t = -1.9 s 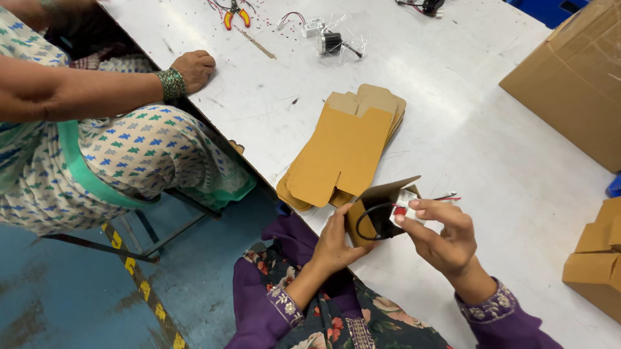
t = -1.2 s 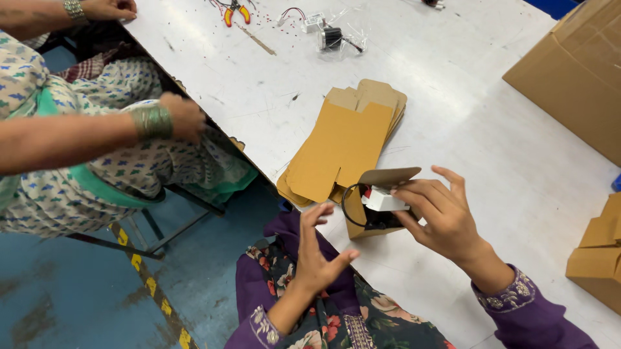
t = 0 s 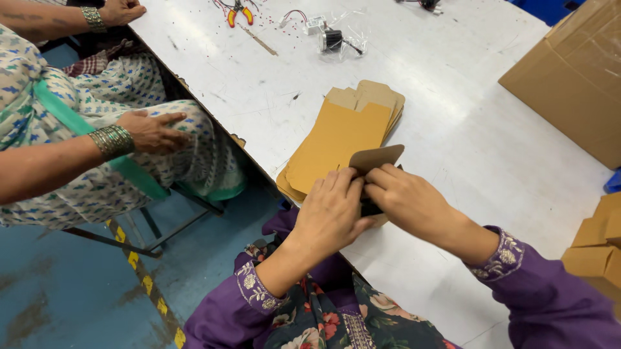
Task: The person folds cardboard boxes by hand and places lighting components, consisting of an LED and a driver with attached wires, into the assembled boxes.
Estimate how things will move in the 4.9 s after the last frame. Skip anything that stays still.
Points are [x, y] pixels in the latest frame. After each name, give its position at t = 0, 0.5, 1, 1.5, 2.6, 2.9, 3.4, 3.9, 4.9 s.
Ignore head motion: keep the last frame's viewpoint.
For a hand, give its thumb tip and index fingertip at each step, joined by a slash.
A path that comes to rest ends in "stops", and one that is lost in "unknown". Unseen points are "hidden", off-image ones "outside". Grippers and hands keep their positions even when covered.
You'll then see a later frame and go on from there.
LED light with white driver and wires: [371, 202] [375, 204] [380, 209] hidden [378, 214] [380, 219] hidden hidden hidden
small brown cardboard box: [375, 189] [371, 200] [369, 196] [365, 197] [373, 210] [376, 215] [377, 213] [384, 224] [379, 219]
left hand: [376, 220]/[362, 177] [343, 205]/[330, 178] [361, 206]/[355, 179] [361, 206]/[353, 180] [365, 207]/[357, 187] [361, 200]/[344, 191] [373, 210]/[360, 187] [368, 254]/[375, 231] [382, 248]/[386, 232]
right hand: [381, 199]/[374, 193] [452, 189]/[449, 180] [392, 216]/[393, 204] [386, 208]/[369, 195] [403, 208]/[379, 190] [407, 221]/[385, 198] [389, 220]/[380, 193] [409, 218]/[392, 216] [398, 243]/[386, 223]

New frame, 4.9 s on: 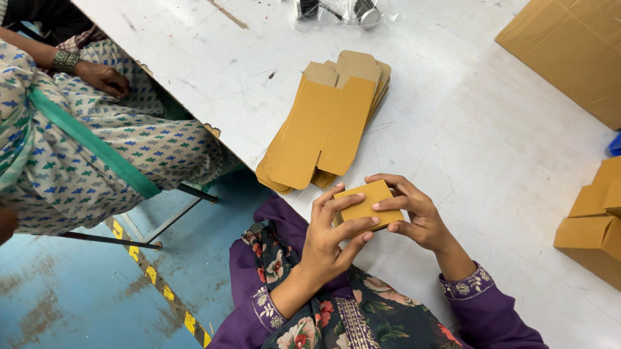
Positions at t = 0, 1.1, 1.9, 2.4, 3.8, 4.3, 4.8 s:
small brown cardboard box: [368, 207] [373, 215] outside outside outside [543, 293] [543, 293]
small brown cardboard box: [588, 244] [588, 244] [588, 244] [588, 244] [588, 244] [617, 226] [614, 248]
left hand: [373, 236]/[376, 220] [374, 239]/[372, 212] [370, 222]/[369, 210] [374, 223]/[375, 215] stops
right hand: [389, 230]/[376, 209] [372, 245]/[383, 181] outside [516, 214]/[559, 183] outside [609, 245]/outside [575, 262]/[608, 238]

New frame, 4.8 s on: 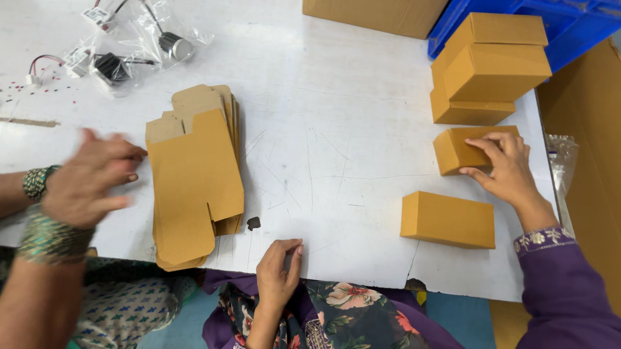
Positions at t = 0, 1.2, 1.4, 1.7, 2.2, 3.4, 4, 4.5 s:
small brown cardboard box: [497, 73] [488, 94] [484, 116] [485, 120] [494, 121] stops
small brown cardboard box: [500, 30] [500, 30] [500, 30] [500, 30] [485, 40] [486, 57] outside [482, 28]
right hand: [457, 176]/[466, 146] [486, 124]/[504, 70] [484, 157]/[495, 100] [484, 151]/[485, 87] [494, 57]/[501, 12] [482, 87]/[489, 28] [497, 31]/outside [480, 61]/[492, 24]

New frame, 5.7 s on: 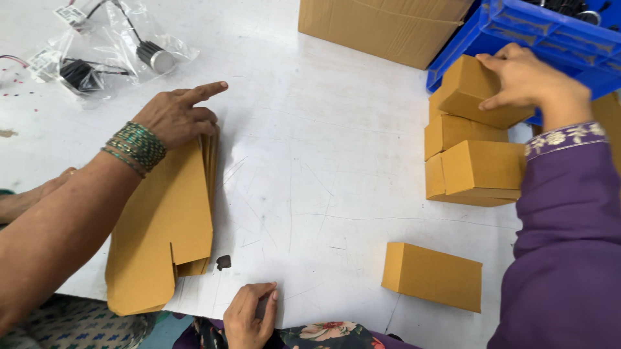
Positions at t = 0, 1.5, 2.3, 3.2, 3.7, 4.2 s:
small brown cardboard box: [432, 276] [432, 276] [432, 276] [422, 265] [374, 306] [468, 219]
small brown cardboard box: [486, 168] [486, 168] [488, 149] [482, 169] stops
left hand: [273, 292]/[271, 287] [273, 292]/[270, 287] [273, 293]/[270, 288] [274, 294]/[271, 290] [337, 318]/[324, 250] [376, 287]/[358, 227]
right hand: [484, 108]/[482, 55] [503, 143]/[534, 94] [482, 182]/[503, 120] [415, 295]/[409, 226] [377, 248]/[358, 257] [511, 228]/[501, 208]

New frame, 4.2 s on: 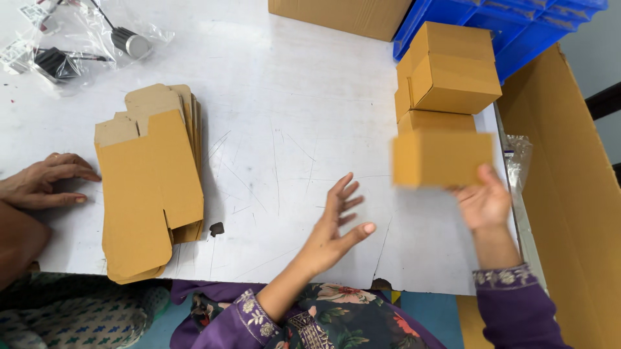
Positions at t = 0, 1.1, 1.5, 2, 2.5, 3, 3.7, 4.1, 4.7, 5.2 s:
small brown cardboard box: [443, 160] [456, 115] [430, 159] stops
brown cardboard box blank: [149, 184] [149, 184] [149, 184] [157, 187] [233, 164] [274, 196] [248, 203] [267, 205] [251, 263] [243, 289]
brown cardboard box blank: hidden hidden hidden hidden [225, 184] [271, 220] [235, 231] stops
left hand: [366, 225]/[345, 178] [301, 229]/[301, 207] [294, 240]/[295, 218] [127, 239]/[92, 233] [228, 272]/[188, 251] [277, 247]/[226, 223] [234, 235]/[196, 222] [237, 288]/[162, 291] [253, 302]/[186, 279] [236, 335]/[206, 302]
right hand: [483, 165]/[473, 150] [420, 141]/[482, 118] [401, 156]/[464, 133] [191, 183]/[191, 161] [274, 162]/[262, 137] [289, 178]/[269, 168] [272, 263]/[244, 194] [255, 273]/[269, 182] [261, 290]/[251, 201] [250, 315]/[238, 277]

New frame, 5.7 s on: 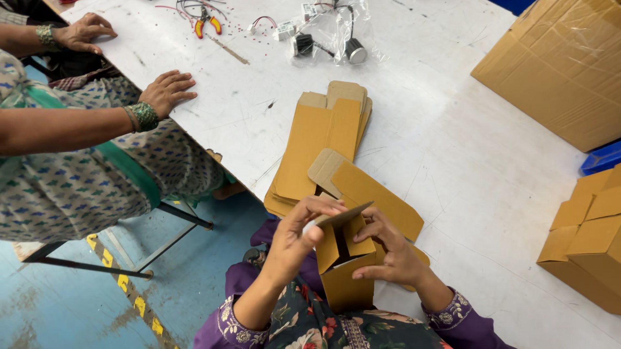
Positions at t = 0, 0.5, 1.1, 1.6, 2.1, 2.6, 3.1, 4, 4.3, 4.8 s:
brown cardboard box blank: [347, 260] [336, 266] [333, 266] [334, 271] [333, 274] [335, 274] [342, 271] [346, 274] stops
left hand: [319, 230]/[335, 213] [322, 228]/[324, 219] [312, 225]/[314, 217] [326, 261]/[319, 240] [333, 261]/[321, 236] [336, 255]/[324, 234] [332, 247]/[328, 220] [334, 241]/[338, 231] [345, 256]/[329, 219] [341, 242]/[342, 225]
right hand: [354, 278]/[356, 241] [349, 270]/[346, 239] [347, 244]/[341, 229] [343, 254]/[336, 238] [345, 257]/[340, 245] [352, 249]/[342, 245] [355, 227]/[349, 224] [359, 237]/[353, 232] [353, 259]/[347, 235] [363, 239]/[350, 233]

